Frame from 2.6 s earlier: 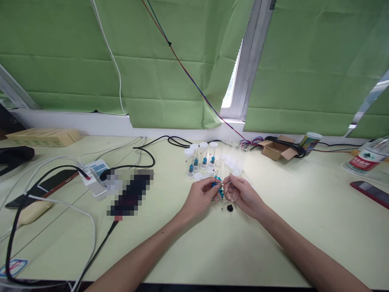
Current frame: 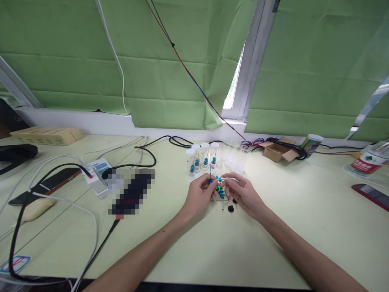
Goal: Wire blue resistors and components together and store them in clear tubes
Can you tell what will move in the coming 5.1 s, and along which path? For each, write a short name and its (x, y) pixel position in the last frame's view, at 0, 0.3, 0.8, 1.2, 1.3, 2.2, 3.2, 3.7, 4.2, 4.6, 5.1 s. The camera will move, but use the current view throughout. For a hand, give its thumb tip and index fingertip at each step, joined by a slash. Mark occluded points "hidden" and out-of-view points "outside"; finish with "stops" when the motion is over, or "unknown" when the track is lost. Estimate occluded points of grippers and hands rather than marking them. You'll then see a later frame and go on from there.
right hand: (228, 179)/(224, 178) (228, 180)/(225, 180) (228, 179)/(226, 182) (230, 177)/(227, 184) (230, 176)/(227, 185) (228, 180)/(226, 178) (229, 178)/(229, 185) (228, 181)/(225, 181) (229, 182)/(225, 180) (229, 180)/(228, 185) (230, 178)/(229, 183)

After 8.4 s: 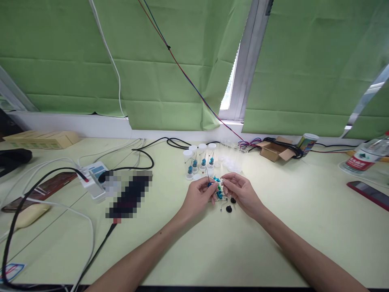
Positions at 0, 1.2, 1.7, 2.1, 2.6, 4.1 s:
blue resistor assembly with wire leads: (210, 184) (208, 183) (208, 184) (210, 186) (211, 187) (214, 191)
left hand: (218, 183)/(219, 190) (217, 182)/(218, 188) (217, 182)/(218, 188) (219, 184)/(220, 192) (219, 186)/(221, 192) (222, 191)/(217, 204)
right hand: (225, 180)/(224, 181) (225, 181)/(223, 182) (225, 183)/(223, 183) (226, 180)/(226, 187) (226, 179)/(228, 190) (224, 179)/(231, 191)

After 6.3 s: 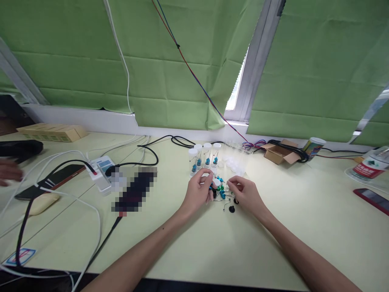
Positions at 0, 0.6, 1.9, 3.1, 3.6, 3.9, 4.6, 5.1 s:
right hand: (228, 182)/(228, 188) (228, 183)/(227, 189) (218, 198)/(210, 191) (224, 186)/(224, 181) (224, 184)/(224, 180) (223, 187)/(222, 184) stops

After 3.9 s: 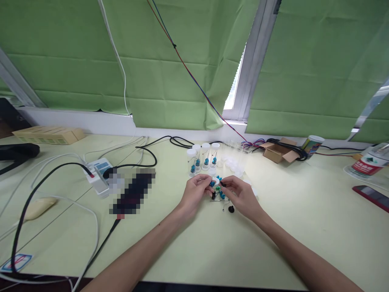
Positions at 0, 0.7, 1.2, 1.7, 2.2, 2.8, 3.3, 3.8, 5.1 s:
left hand: (214, 177)/(213, 180) (216, 177)/(213, 179) (218, 179)/(215, 180) (218, 180)/(217, 180) (219, 181)/(218, 181) (218, 181)/(216, 182) (218, 181)/(216, 182) (220, 181)/(219, 180) (222, 184)/(221, 183)

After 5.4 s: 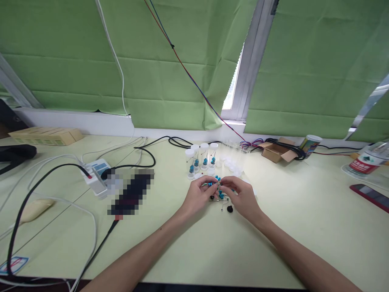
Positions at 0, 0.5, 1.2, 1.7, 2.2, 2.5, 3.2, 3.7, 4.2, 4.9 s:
right hand: (222, 187)/(220, 183) (223, 185)/(221, 185) (223, 184)/(222, 188) (222, 188)/(220, 184) (221, 188)/(221, 184) (222, 187)/(221, 186) (223, 184)/(223, 193) (224, 182)/(224, 197) (222, 188)/(221, 184) (222, 186)/(221, 189)

